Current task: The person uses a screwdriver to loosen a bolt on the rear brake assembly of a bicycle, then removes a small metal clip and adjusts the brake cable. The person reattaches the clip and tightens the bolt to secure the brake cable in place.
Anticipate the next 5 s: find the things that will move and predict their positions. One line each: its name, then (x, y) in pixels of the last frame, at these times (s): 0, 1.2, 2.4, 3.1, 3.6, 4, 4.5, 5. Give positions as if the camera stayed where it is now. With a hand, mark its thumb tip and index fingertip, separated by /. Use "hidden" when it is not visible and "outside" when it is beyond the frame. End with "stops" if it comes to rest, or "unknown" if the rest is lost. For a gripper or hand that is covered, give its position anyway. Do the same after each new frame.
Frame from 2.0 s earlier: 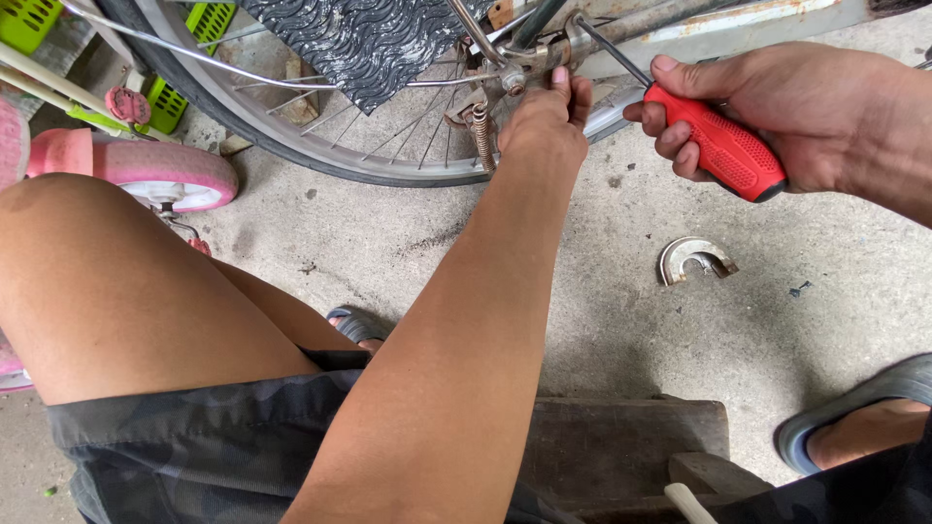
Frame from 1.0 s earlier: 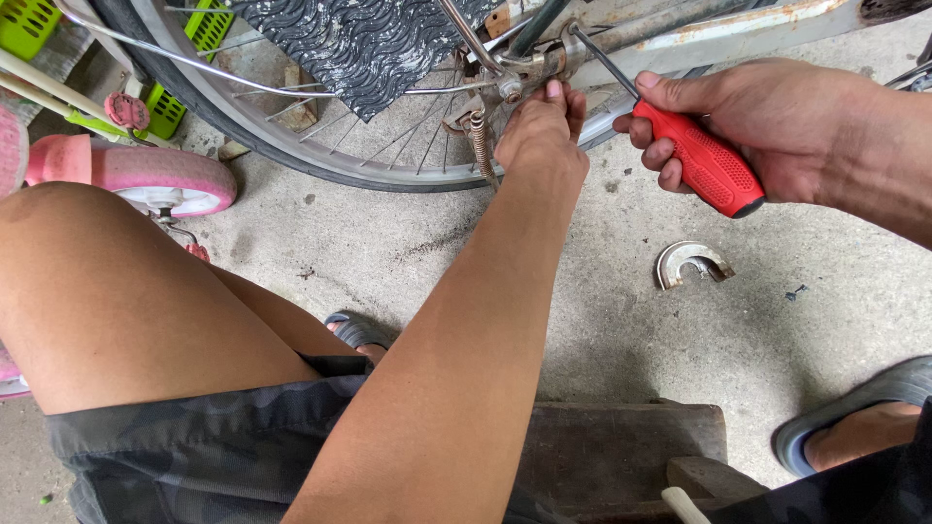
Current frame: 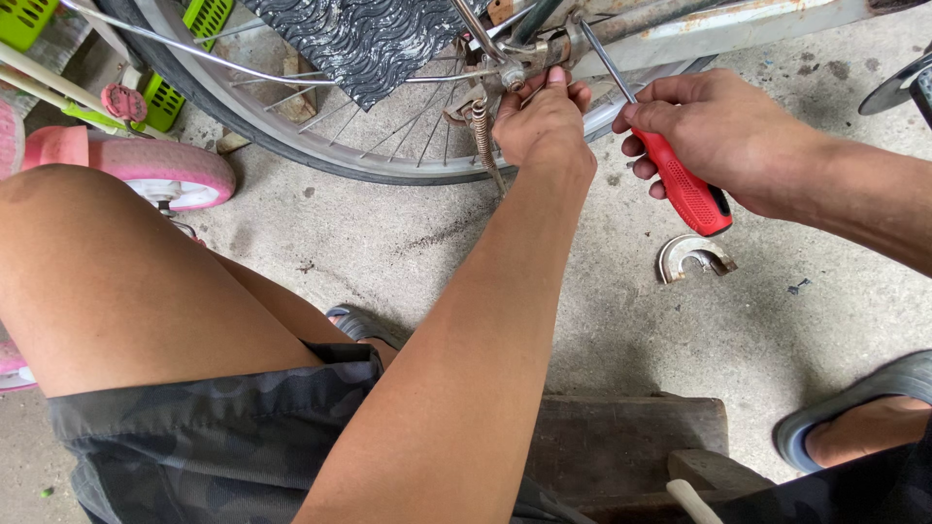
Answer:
red-handled screwdriver: (655, 137) (652, 135) (637, 148) (656, 178) (652, 191) (663, 197) (670, 204) (672, 207)
left hand: (558, 74)/(552, 81) (546, 73)/(542, 78) (546, 89)/(537, 78) (553, 86)/(536, 75) (550, 82)/(534, 75) (542, 82)/(537, 77) (549, 83)/(552, 76) (541, 85)/(541, 79)
right hand: (632, 110)/(620, 133) (642, 92)/(612, 125) (560, 50)/(573, 91) (582, 18)/(583, 39) (582, 29)/(583, 42) (595, 40)/(591, 61) (588, 32)/(591, 47) (594, 40)/(607, 44)

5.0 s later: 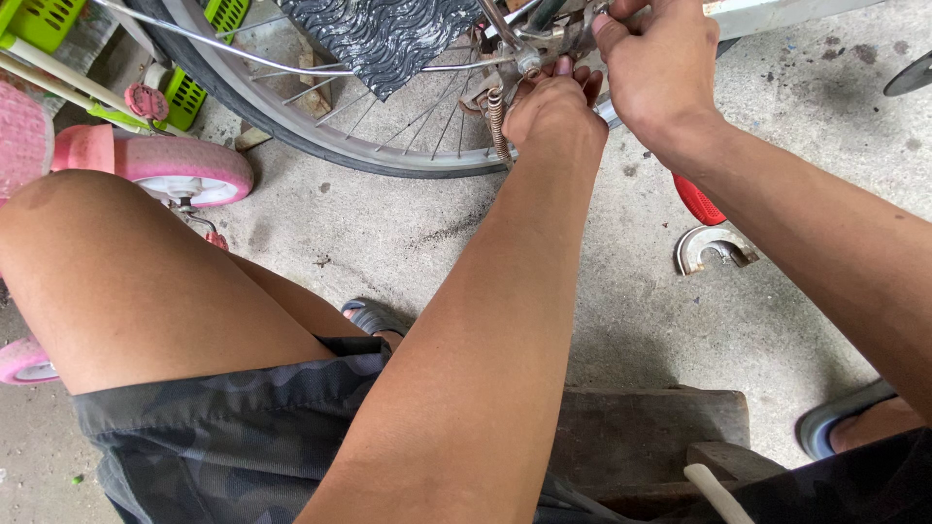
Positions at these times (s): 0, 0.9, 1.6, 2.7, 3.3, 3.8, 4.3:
red-handled screwdriver: (690, 192) hidden hidden hidden (734, 131) (697, 164) (663, 194)
small metal bolt: hidden (603, 9) (602, 8) (592, 2) (585, 1) (592, 1) (594, 6)
right hand: (605, 21)/(618, 24) (604, 26)/(619, 29) (606, 21)/(618, 24) (598, 11)/(611, 21) (589, 11)/(606, 17) (590, 14)/(613, 17) (598, 15)/(610, 21)

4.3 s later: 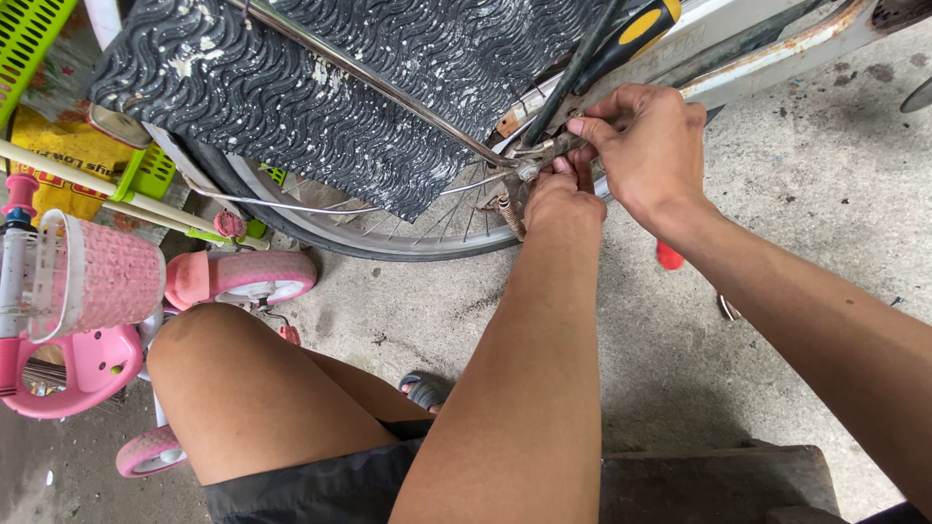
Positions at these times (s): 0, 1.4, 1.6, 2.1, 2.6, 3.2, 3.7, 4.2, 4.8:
red-handled screwdriver: (667, 255) (673, 412) stops
right hand: (578, 122)/(591, 123) (577, 114)/(585, 119) (577, 115)/(586, 122) (578, 114)/(588, 119) (579, 113)/(589, 114) (581, 120)/(594, 114) (579, 119)/(589, 112) (581, 120)/(592, 112) (576, 113)/(620, 119)

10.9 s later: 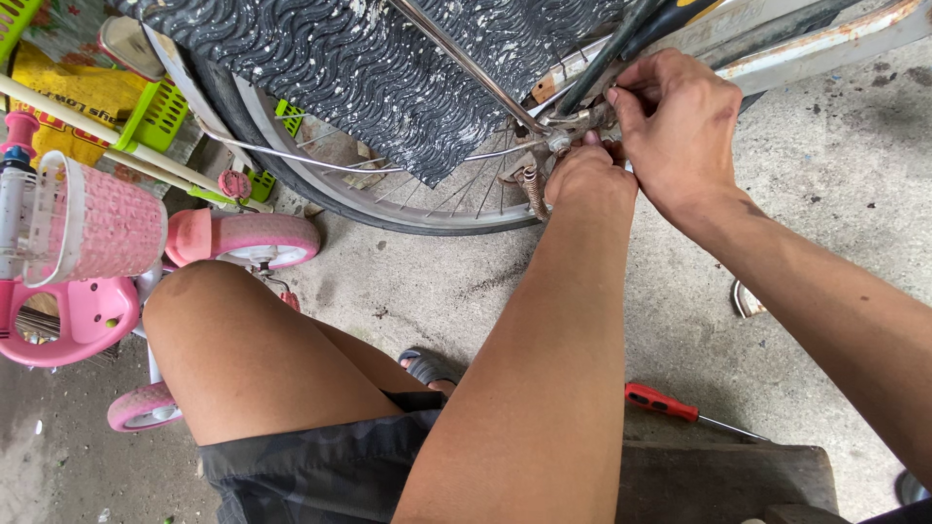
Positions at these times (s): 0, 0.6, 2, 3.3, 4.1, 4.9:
right hand: (618, 94)/(629, 83) (617, 86)/(631, 84) (618, 78)/(632, 85) (614, 76)/(629, 74) (606, 82)/(620, 84) (595, 86)/(621, 84)

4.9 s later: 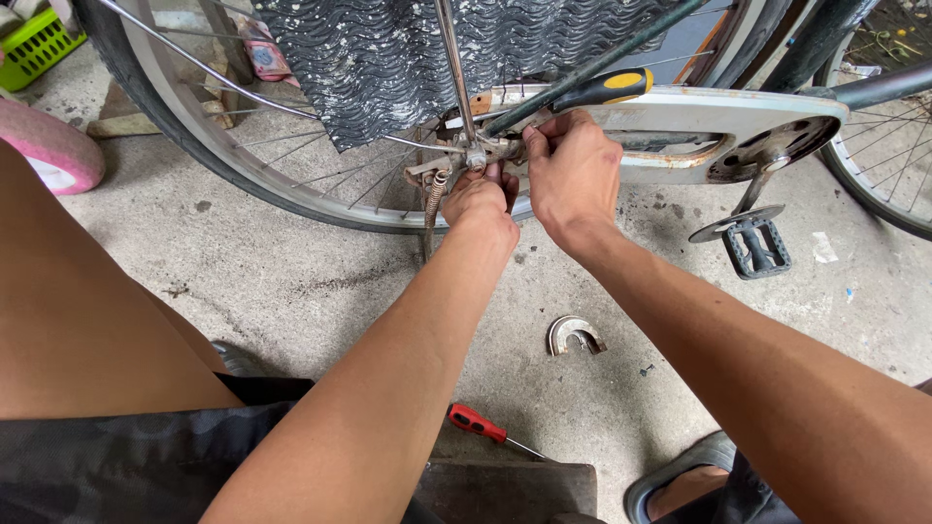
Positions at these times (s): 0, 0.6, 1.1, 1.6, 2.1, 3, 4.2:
left hand: (481, 173)/(483, 172) (493, 168)/(489, 166) (497, 156)/(483, 164) (499, 155)/(486, 161) (490, 161)/(485, 161) (478, 167)/(481, 167) (480, 171)/(477, 169)

